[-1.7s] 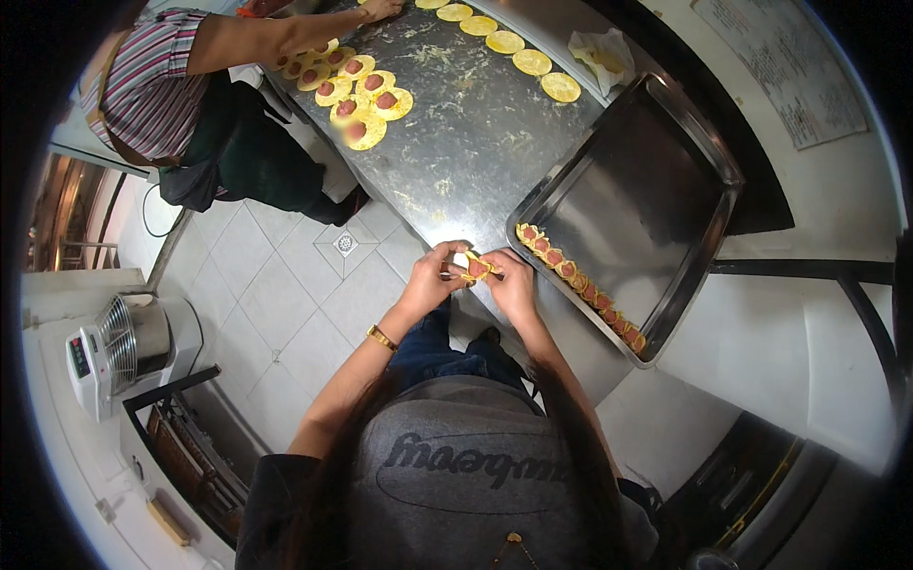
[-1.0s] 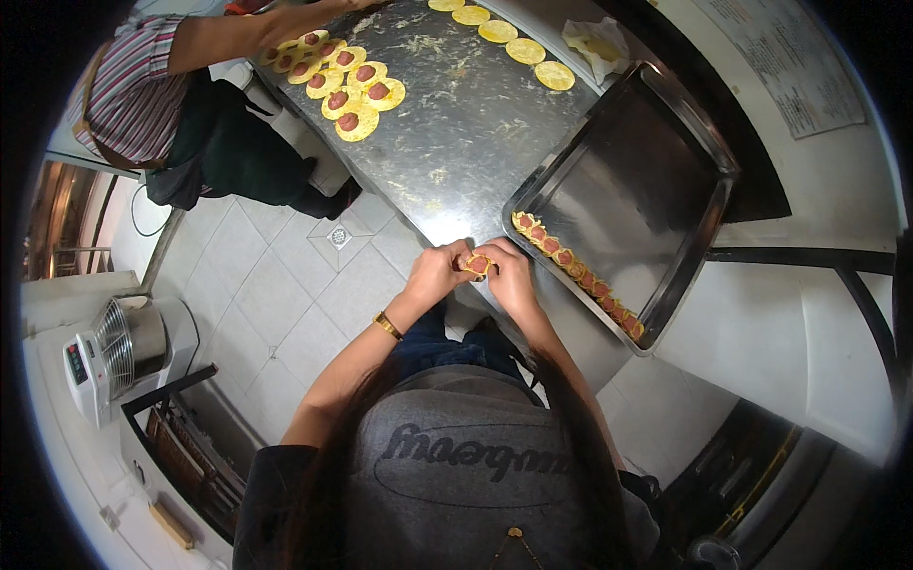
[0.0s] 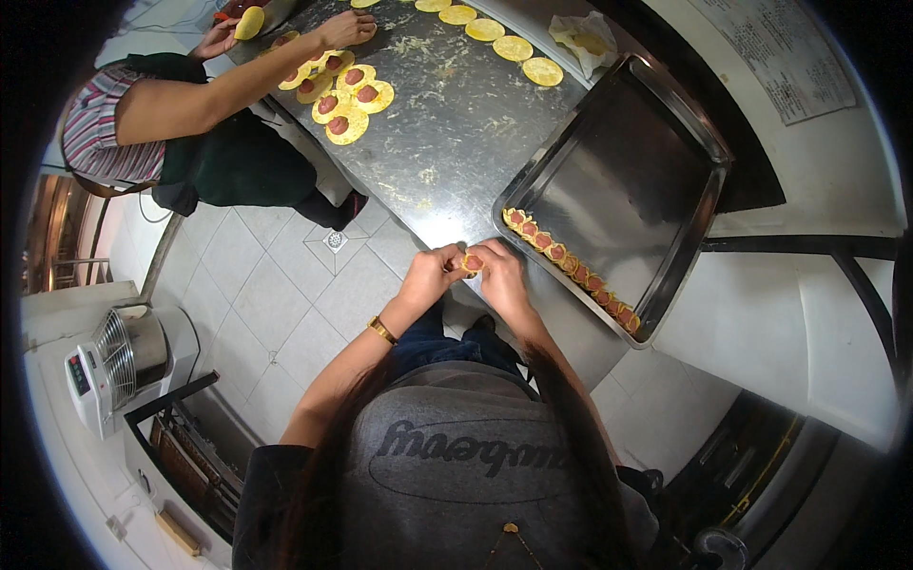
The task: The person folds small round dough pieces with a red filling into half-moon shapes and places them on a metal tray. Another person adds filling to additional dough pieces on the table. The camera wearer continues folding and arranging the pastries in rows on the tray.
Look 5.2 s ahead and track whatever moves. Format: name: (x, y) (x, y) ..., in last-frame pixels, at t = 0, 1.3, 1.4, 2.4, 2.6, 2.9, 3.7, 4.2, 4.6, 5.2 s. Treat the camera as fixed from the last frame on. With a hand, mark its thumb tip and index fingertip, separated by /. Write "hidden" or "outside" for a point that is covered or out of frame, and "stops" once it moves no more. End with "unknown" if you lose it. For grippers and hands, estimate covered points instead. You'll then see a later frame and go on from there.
yellow dough dumpling with red filling: (471, 262) (645, 311) (637, 312) (631, 316) (633, 318) stops
left hand: (467, 273)/(456, 265) (505, 275)/(513, 267) (507, 278)/(516, 270) (501, 310)/(509, 293) (499, 305)/(510, 290) (495, 306)/(505, 288) (592, 318)/(628, 285) (591, 325)/(616, 296) (580, 310)/(610, 276) (549, 280)/(576, 244)
right hand: (483, 264)/(472, 249) (648, 316)/(638, 301) (641, 318)/(630, 305) (626, 320)/(632, 316) (628, 326)/(634, 320) (642, 322)/(631, 311) (627, 317)/(620, 304) (626, 317)/(620, 304) (627, 321)/(621, 303) (635, 323)/(628, 319)

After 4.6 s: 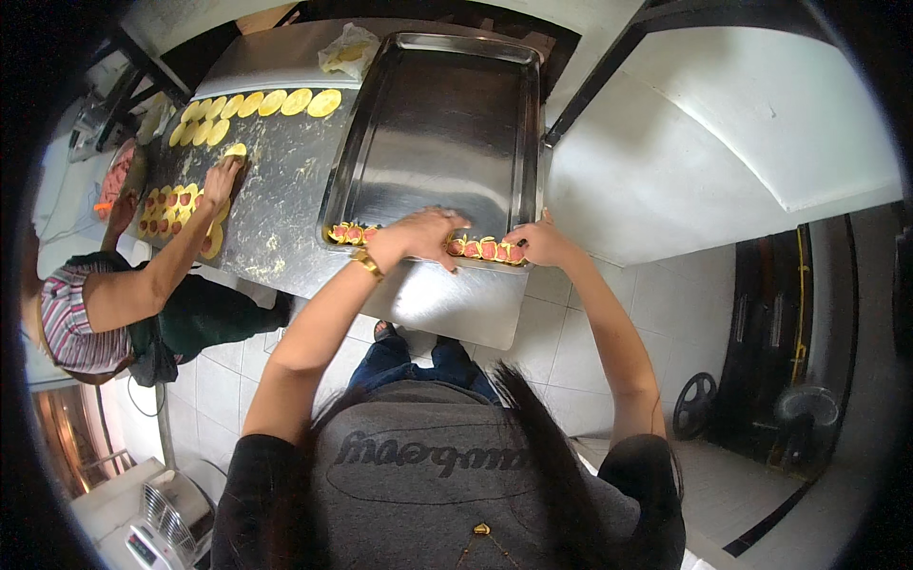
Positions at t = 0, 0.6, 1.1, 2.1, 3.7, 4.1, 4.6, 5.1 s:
left hand: (450, 271)/(465, 225) (395, 262)/(404, 218) (333, 250)/(348, 202) (357, 264)/(362, 233) (394, 270)/(414, 228) (409, 271)/(423, 231) (415, 271)/(429, 234) (421, 274)/(441, 230)
right hand: (518, 254)/(503, 242) (528, 251)/(520, 252) (507, 235)/(493, 221) (395, 234)/(387, 229) (432, 231)/(431, 228) (448, 239)/(449, 229) (456, 234)/(452, 231) (464, 232)/(460, 231)

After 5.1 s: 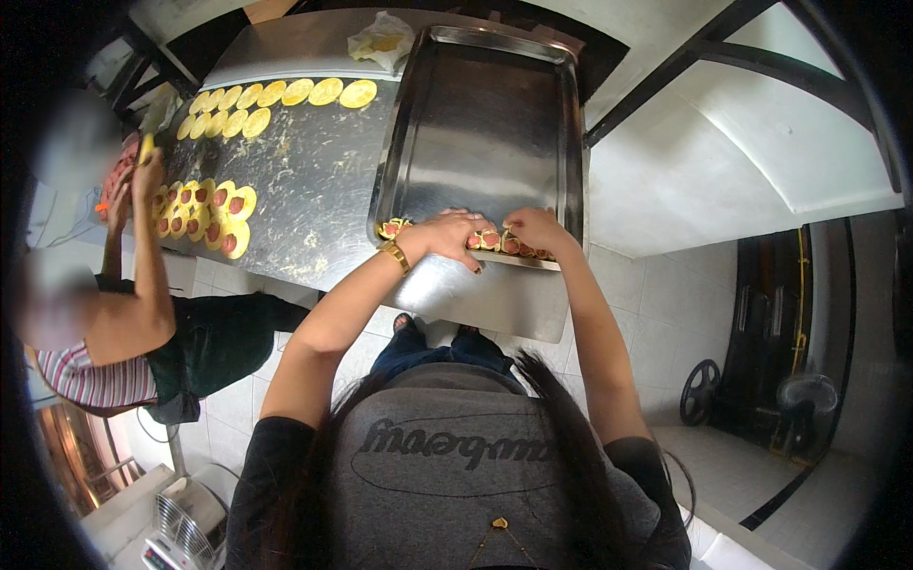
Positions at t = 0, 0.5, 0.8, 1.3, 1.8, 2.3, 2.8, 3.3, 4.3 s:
left hand: (474, 272)/(491, 227) (486, 274)/(506, 230) (495, 276)/(513, 236) (497, 274)/(515, 236) (496, 271)/(513, 235) (497, 245)/(503, 232) (492, 225)/(500, 229) (496, 226)/(503, 227) (504, 234)/(509, 235)
right hand: (511, 230)/(505, 228) (518, 228)/(513, 221) (543, 220)/(537, 213) (561, 234)/(554, 225) (561, 240)/(554, 227) (522, 249)/(508, 235) (518, 242)/(505, 237) (505, 244)/(507, 242) (532, 246)/(520, 240)

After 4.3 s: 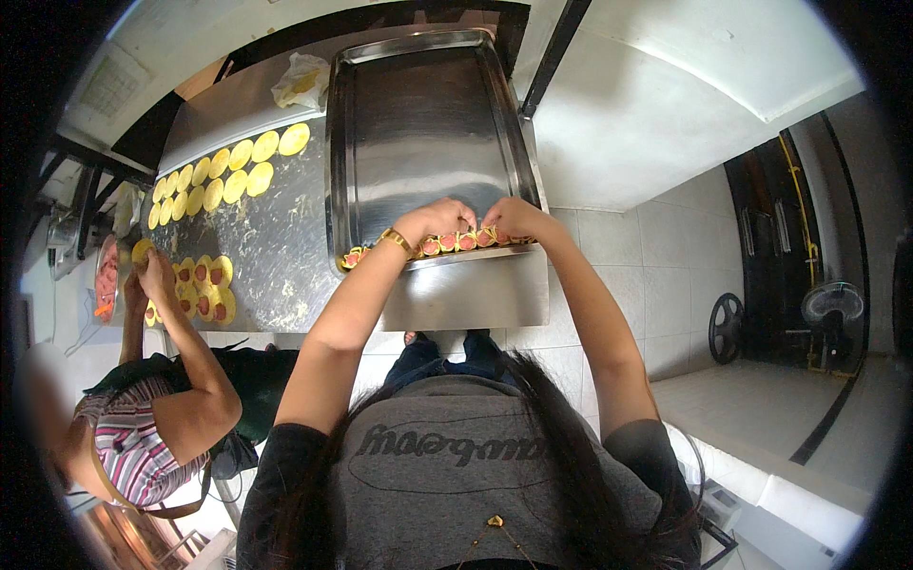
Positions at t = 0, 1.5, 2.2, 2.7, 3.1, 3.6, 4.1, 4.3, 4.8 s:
left hand: (468, 229)/(474, 228) (491, 225)/(499, 222) (516, 216)/(527, 217) (518, 219)/(520, 222) (478, 197)/(485, 193) (315, 296)/(321, 281) (311, 348)/(314, 336) (301, 343)/(303, 331) (238, 321)/(231, 322)
right hand: (499, 233)/(488, 230) (519, 227)/(512, 229) (548, 206)/(545, 207) (537, 224)/(534, 220) (522, 211)/(506, 205) (516, 221)/(494, 216) (509, 202)/(494, 196) (494, 199)/(481, 194) (400, 214)/(391, 207)

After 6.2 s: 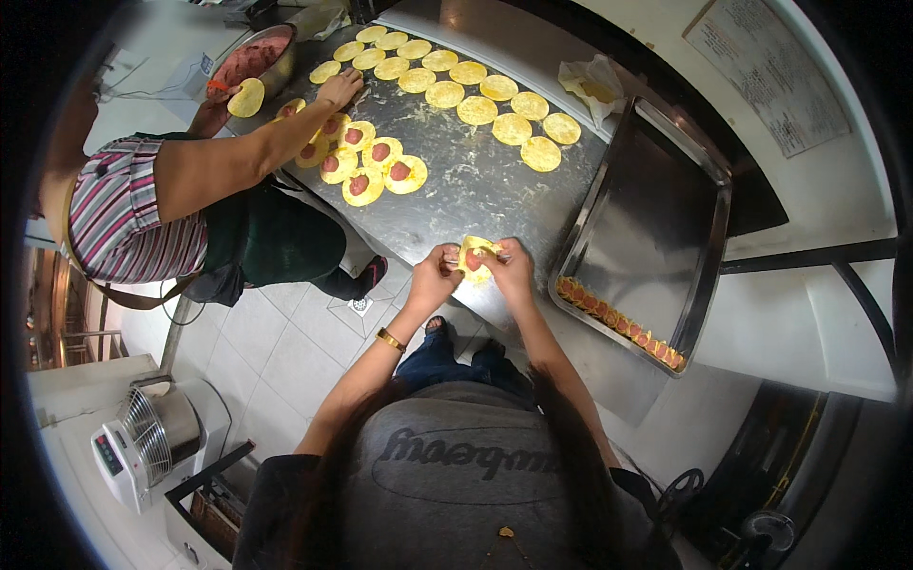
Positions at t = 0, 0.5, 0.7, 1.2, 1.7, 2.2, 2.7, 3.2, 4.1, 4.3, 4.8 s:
yellow dough dumpling with red filling: (476, 259) (473, 261) (474, 262) (479, 261) (486, 263) (491, 275) (498, 282) (498, 284) (497, 277) stops
left hand: (460, 274)/(456, 251) (452, 272)/(450, 253) (455, 274)/(457, 256) (465, 267)/(461, 260) (474, 275)/(471, 264) (488, 287)/(482, 271) (496, 293)/(496, 273) (499, 292)/(485, 281) (493, 288)/(487, 272) stops
right hand: (478, 255)/(496, 247) (490, 261)/(492, 251) (488, 262)/(485, 251) (490, 265)/(490, 251) (495, 274)/(496, 257) (505, 281)/(501, 260) (510, 283)/(507, 266) (510, 284)/(504, 269) (510, 282)/(503, 262) (506, 281)/(500, 260) (501, 280)/(490, 265)

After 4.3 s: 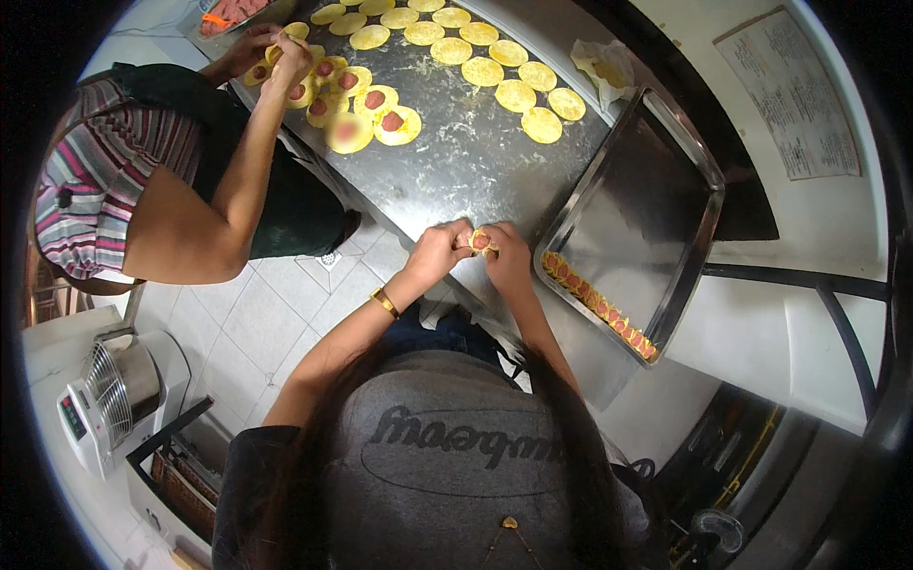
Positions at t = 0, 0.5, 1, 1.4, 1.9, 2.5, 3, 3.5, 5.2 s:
yellow dough dumpling with red filling: (481, 242) (477, 242) (584, 237) (555, 246) stops
yellow dough dumpling with red filling: (348, 133) (348, 133) (348, 133) (348, 133) (348, 133) (348, 133) (354, 130) (406, 163) (474, 240)
left hand: (473, 250)/(466, 236) (469, 249)/(465, 233) (463, 247)/(460, 235) (458, 251)/(459, 238) (446, 249)/(446, 235) (404, 214)/(406, 203) (343, 146)/(332, 141) (395, 176)/(393, 160) (456, 248)/(451, 240)
right hand: (488, 247)/(484, 225) (483, 246)/(474, 229) (575, 245)/(578, 225) (553, 254)/(553, 233) (566, 250)/(556, 234) (566, 259)/(555, 235) (584, 258)/(581, 234) (483, 224)/(482, 211) (480, 251)/(481, 231)

